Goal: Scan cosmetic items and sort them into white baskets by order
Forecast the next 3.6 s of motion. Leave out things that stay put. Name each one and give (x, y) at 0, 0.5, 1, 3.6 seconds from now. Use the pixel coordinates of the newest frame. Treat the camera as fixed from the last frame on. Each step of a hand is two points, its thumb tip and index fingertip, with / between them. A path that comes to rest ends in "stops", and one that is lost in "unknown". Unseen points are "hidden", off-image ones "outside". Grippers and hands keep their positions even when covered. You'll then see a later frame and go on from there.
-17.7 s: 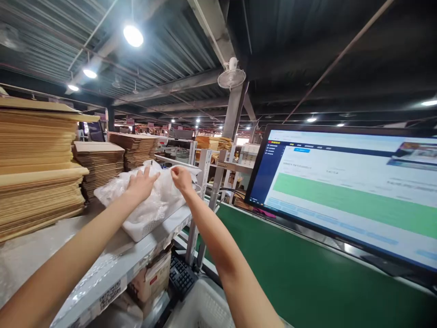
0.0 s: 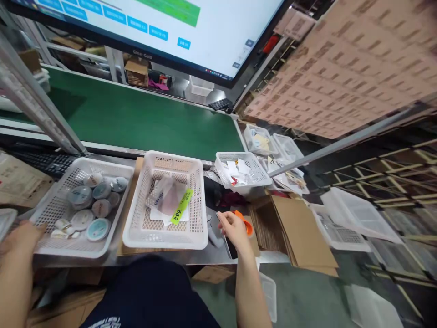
gray barcode scanner: (214, 230) (210, 228) (219, 207) (180, 199)
blue-lidded round jar: hidden hidden (98, 186) (163, 173)
blue-lidded round jar: (80, 196) (80, 196) hidden (94, 181)
right hand: (215, 212)/(219, 222) (206, 233)/(210, 230) (209, 214)/(213, 208) (180, 209)/(180, 202)

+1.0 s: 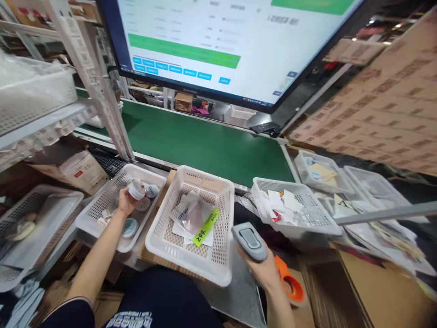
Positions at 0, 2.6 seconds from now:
gray barcode scanner: (249, 241) (204, 218)
blue-lidded round jar: (136, 190) (191, 189)
left hand: (136, 187)/(139, 185) (128, 180)/(132, 186)
right hand: (236, 246)/(241, 240) (202, 229)/(204, 221)

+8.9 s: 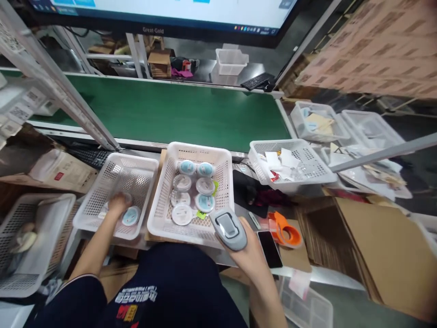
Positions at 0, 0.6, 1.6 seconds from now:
gray barcode scanner: (229, 229) (190, 206) (190, 219)
white-lidded round jar: (124, 200) (178, 180) (184, 168)
left hand: (132, 202)/(125, 197) (177, 185)/(176, 168) (134, 207)/(132, 201)
right hand: (220, 234)/(224, 230) (196, 218)/(194, 201) (195, 230)/(193, 219)

